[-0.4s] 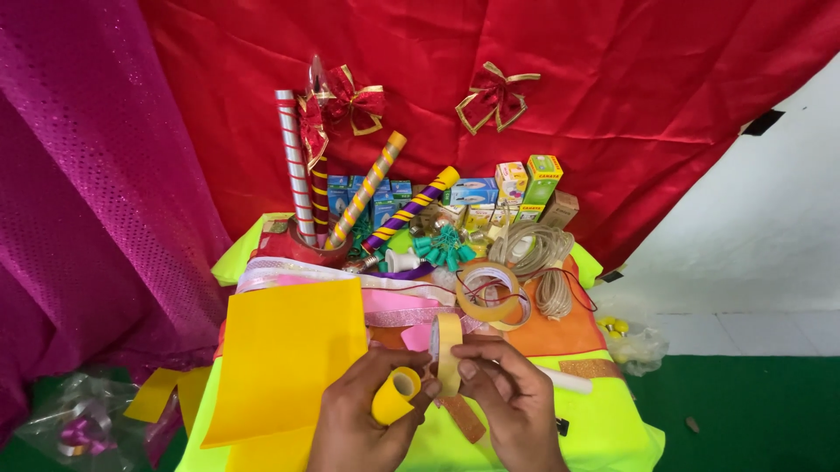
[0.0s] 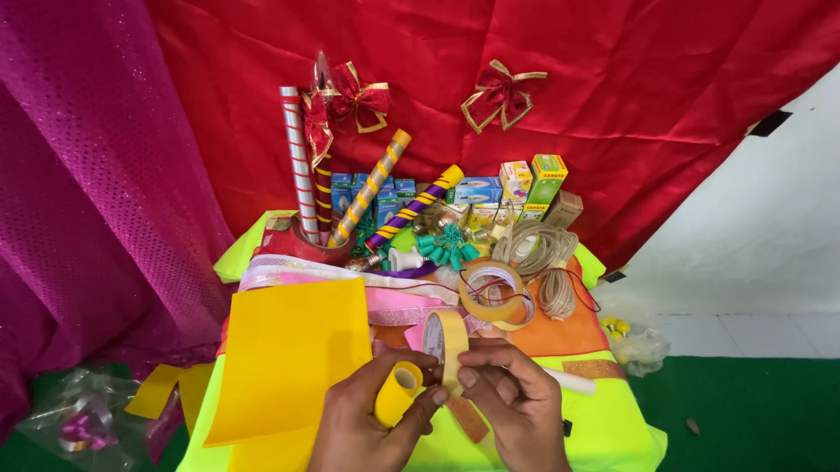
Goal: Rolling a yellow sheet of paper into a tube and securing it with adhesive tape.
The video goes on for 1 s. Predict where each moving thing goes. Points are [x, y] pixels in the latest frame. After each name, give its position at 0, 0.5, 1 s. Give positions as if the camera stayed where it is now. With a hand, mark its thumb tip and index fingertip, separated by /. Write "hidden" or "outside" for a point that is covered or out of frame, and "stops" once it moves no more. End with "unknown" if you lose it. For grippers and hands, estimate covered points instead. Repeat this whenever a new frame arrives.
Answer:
yellow paper tube: [398, 393] [394, 388] [379, 381]
left hand: [443, 389]/[433, 372] [444, 391]/[429, 377] [429, 376]/[428, 369]
right hand: [464, 378]/[464, 361] [462, 379]/[461, 362] [444, 395]/[443, 360]

